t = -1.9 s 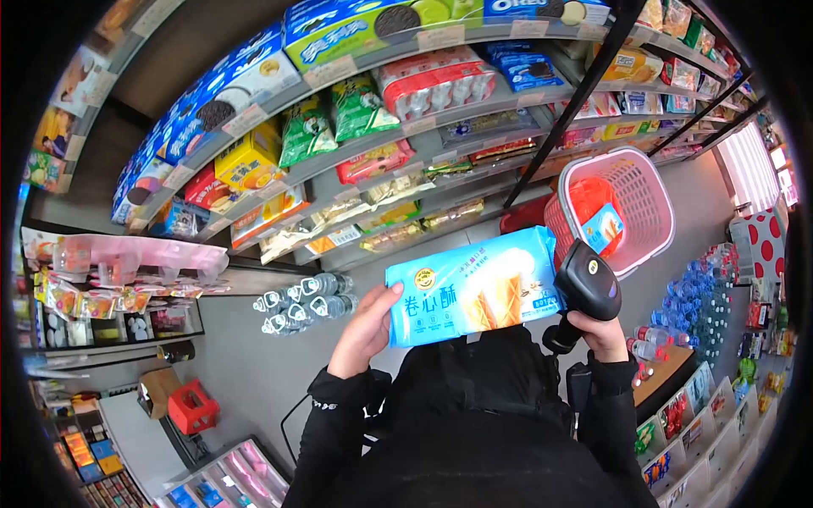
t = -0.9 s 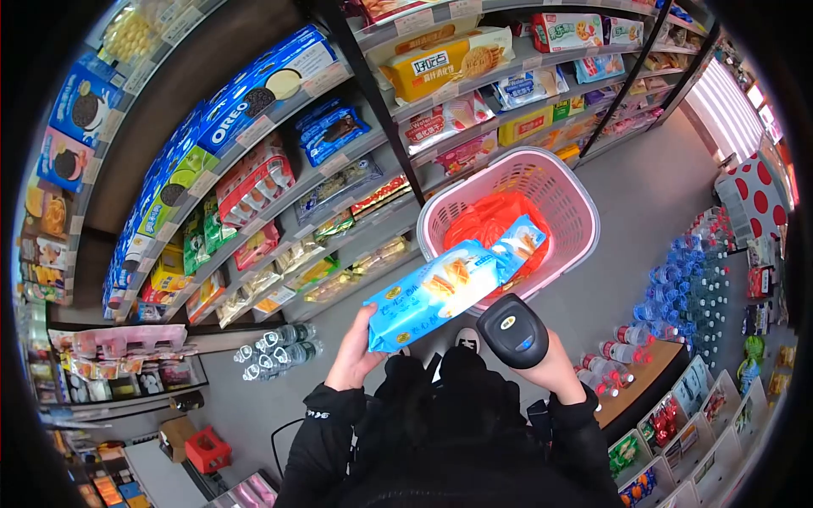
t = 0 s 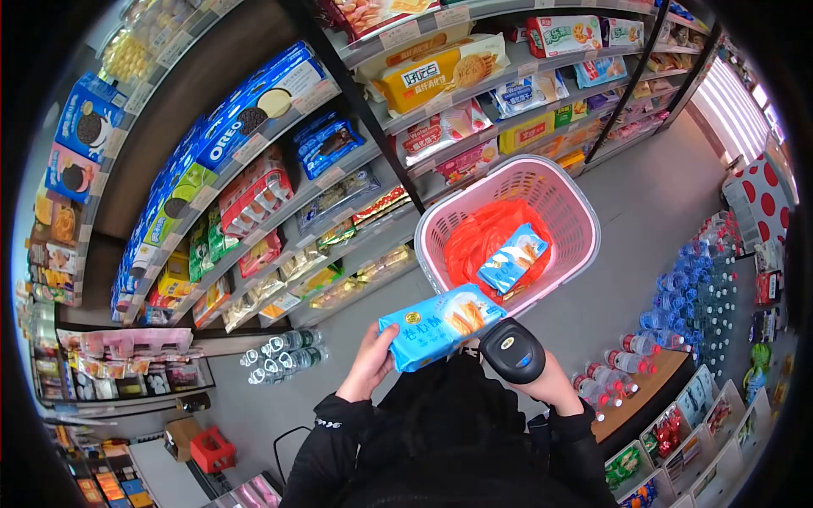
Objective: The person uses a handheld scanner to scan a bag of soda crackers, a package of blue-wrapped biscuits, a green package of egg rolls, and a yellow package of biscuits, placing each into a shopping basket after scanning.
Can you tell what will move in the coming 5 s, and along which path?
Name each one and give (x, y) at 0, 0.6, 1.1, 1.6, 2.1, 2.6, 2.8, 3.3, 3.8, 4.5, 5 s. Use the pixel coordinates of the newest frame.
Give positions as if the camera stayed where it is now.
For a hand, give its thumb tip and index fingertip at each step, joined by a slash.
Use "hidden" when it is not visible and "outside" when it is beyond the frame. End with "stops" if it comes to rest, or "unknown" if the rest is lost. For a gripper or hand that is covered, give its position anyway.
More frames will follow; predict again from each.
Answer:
black handheld barcode scanner: (512, 351) (546, 355) (544, 376) (564, 385) (524, 357) (432, 369) (397, 380) (317, 420) (282, 425) (284, 389) (294, 348)
light blue biscuit pack: (441, 326) (498, 249) (519, 256) (512, 255) stops
left hand: (394, 323)/(397, 318) (486, 248)/(480, 248) (503, 265)/(497, 259) (495, 252)/(494, 249) (378, 301)/(384, 292) (284, 380)/(287, 369) (266, 392)/(270, 382) (234, 416)/(237, 407) (230, 424)/(232, 417) (230, 415)/(232, 409) (240, 381)/(244, 376)
right hand: (508, 377)/(510, 351) (524, 378)/(542, 356) (519, 389)/(539, 376) (542, 408)/(563, 389) (511, 387)/(522, 354) (436, 398)/(431, 364) (404, 408)/(399, 387) (323, 439)/(319, 421) (289, 444)/(286, 426) (287, 408)/(288, 393) (297, 370)/(300, 358)

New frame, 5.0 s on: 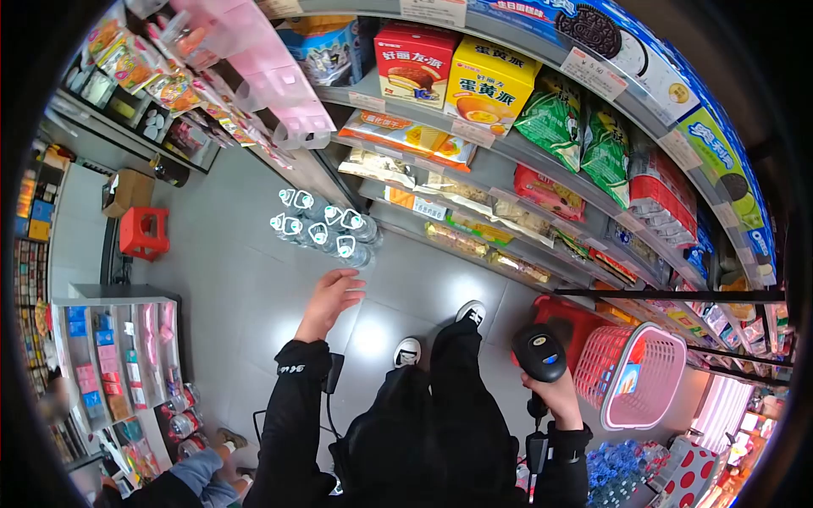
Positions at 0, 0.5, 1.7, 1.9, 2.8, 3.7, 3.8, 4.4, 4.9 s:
black handheld barcode scanner: (540, 353) (555, 326) (544, 320) (543, 322) (522, 340) (422, 472) (427, 484) (487, 503) (620, 469)
green egg roll pack: (480, 229) (480, 229) (489, 237) (488, 236) (425, 308) (267, 412) (275, 416) (419, 465) (619, 421)
left hand: (351, 278)/(357, 272) (452, 246)/(451, 244) (482, 228)/(480, 228) (482, 224)/(481, 224) (408, 324)/(407, 292) (268, 410)/(331, 396) (273, 413)/(341, 402) (410, 456)/(469, 445) (612, 418)/(617, 405)
right hand: (524, 379)/(531, 365) (539, 351)/(546, 337) (534, 337)/(540, 320) (532, 337)/(540, 321) (503, 365)/(514, 344) (423, 500)/(420, 469) outside/(424, 481) outside/(490, 501) (614, 488)/(621, 468)

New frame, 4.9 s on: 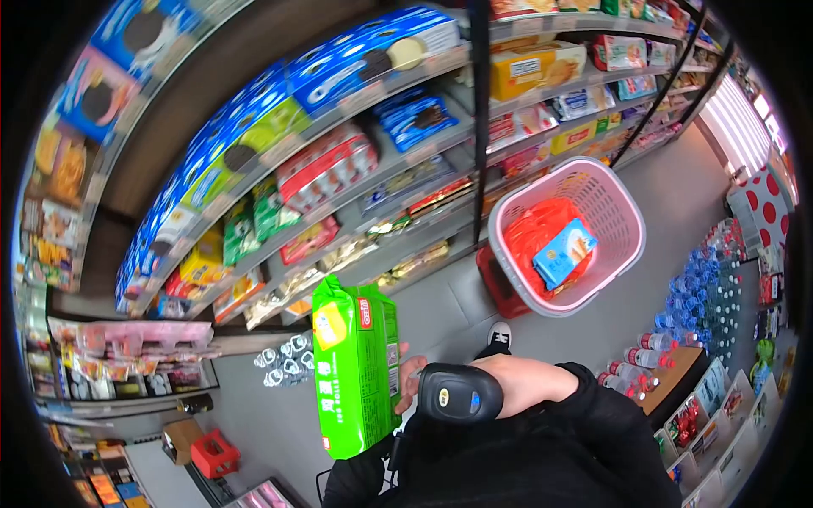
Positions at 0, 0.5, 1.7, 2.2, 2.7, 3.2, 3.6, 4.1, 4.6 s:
black handheld barcode scanner: (460, 394) (587, 290) (587, 235) (587, 237) (590, 251) (580, 245) (506, 279) (383, 346) (359, 355)
green egg roll pack: (356, 366) (486, 290) (551, 244) (555, 233) (555, 212) (547, 222) (542, 230) stops
left hand: (355, 366)/(397, 342) (478, 270)/(490, 275) (543, 229)/(545, 234) (554, 227)/(545, 215) (554, 218)/(552, 202) (540, 239)/(540, 223) (447, 294)/(449, 281) (349, 357)/(350, 347) (327, 357)/(328, 349)
right hand: (478, 416)/(464, 391) (584, 320)/(574, 275) (582, 251)/(583, 239) (582, 250)/(582, 241) (584, 267)/(585, 255) (573, 264)/(575, 253) (503, 302)/(502, 282) (383, 369)/(384, 356) (362, 370)/(362, 367)

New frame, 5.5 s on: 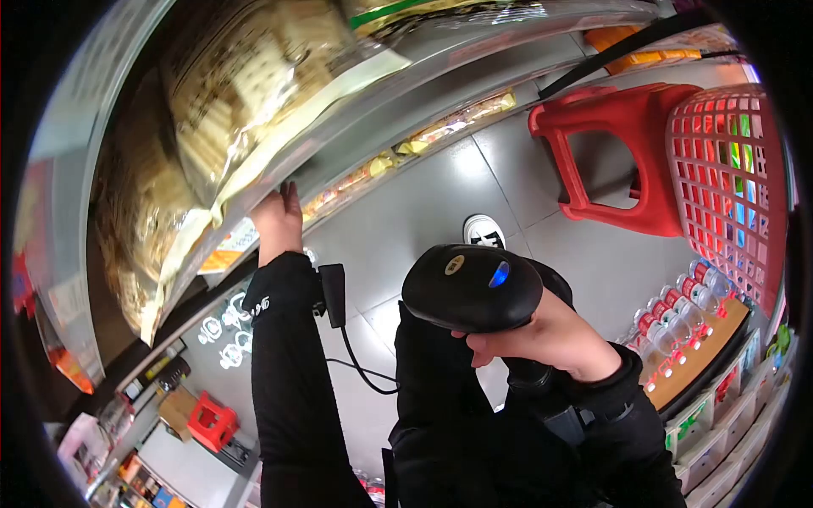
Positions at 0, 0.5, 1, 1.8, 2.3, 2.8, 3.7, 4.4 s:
black handheld barcode scanner: (471, 288) (506, 261) (497, 246) (533, 211) (636, 251) hidden hidden hidden
green egg roll pack: hidden hidden hidden (316, 177) (360, 258) outside hidden hidden
left hand: (260, 173)/(261, 170) (244, 167)/(254, 154) (261, 165)/(272, 158) (278, 162)/(292, 155) (311, 305)/(314, 282) outside/(261, 463) unknown
right hand: (472, 343)/(456, 303) (510, 312)/(491, 276) (501, 298)/(482, 258) (532, 277)/(514, 244) (614, 360)/(612, 280) unknown

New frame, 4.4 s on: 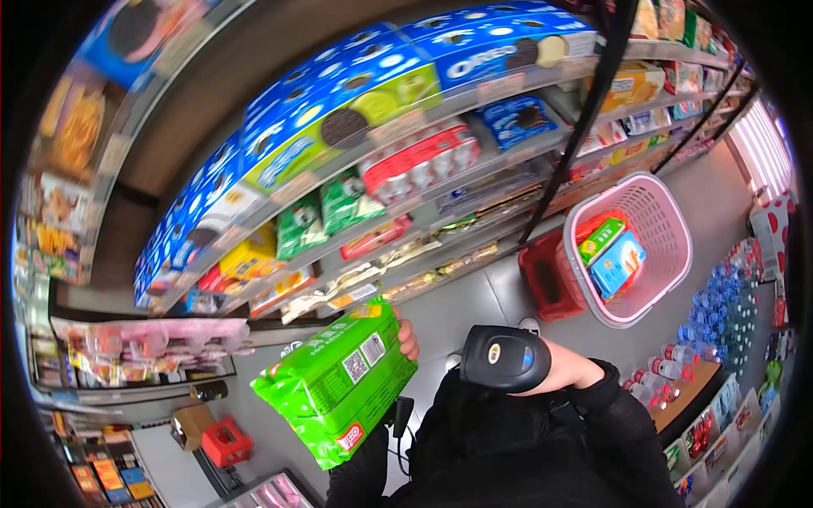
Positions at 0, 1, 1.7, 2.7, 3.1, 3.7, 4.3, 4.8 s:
black handheld barcode scanner: (504, 358) (617, 254) (676, 246) (644, 241) (656, 233) (588, 299) (420, 417) (392, 432)
green egg roll pack: (338, 381) (477, 309) (598, 280) (616, 278) (619, 265) (631, 253) stops
left hand: (365, 319)/(398, 316) (538, 212)/(557, 215) (591, 242)/(589, 247) (608, 269)/(607, 266) (617, 256)/(620, 263) (466, 320)/(472, 310) (329, 441)/(332, 431) (322, 442)/(327, 434)
right hand: (510, 395)/(492, 349) (628, 285)/(615, 265) (674, 266)/(669, 249) (647, 248)/(643, 246) (654, 246)/(651, 241) (584, 330)/(574, 301) (423, 440)/(415, 420) (394, 453)/(390, 436)

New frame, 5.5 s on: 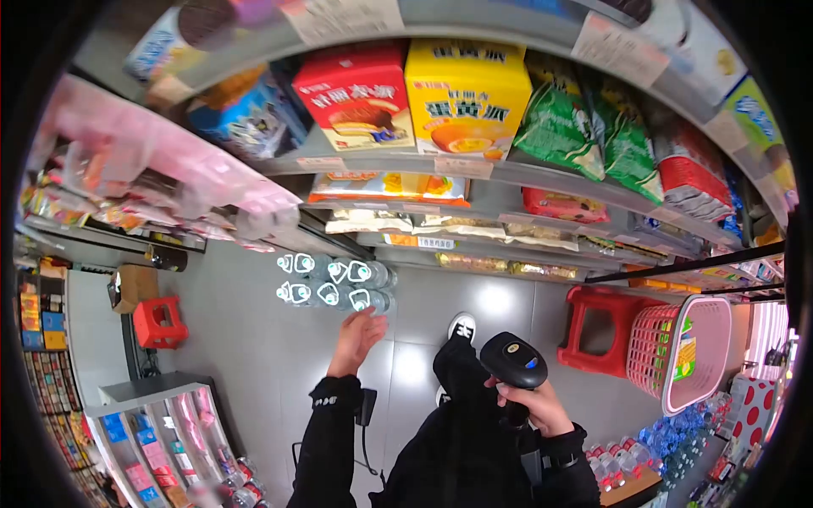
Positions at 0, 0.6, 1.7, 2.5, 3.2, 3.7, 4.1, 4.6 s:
black handheld barcode scanner: (513, 362) (509, 339) (503, 346) (502, 358) (509, 371) (522, 417) (540, 486) outside
white and yellow biscuit pack: (419, 241) (419, 241) hidden (444, 248) (440, 267) (434, 401) (442, 458) (418, 503)
left hand: (366, 315)/(373, 310) (390, 253)/(380, 247) (398, 237)/(399, 228) (413, 235)/(412, 234) (420, 272)/(419, 266) (395, 409)/(403, 390) (386, 475)/(398, 448) (348, 484)/(369, 468)
right hand: (503, 392)/(498, 367) (502, 361)/(497, 347) (498, 364)/(493, 348) (496, 377)/(492, 359) (501, 393)/(498, 373) (504, 444)/(518, 414) outside/(532, 476) outside

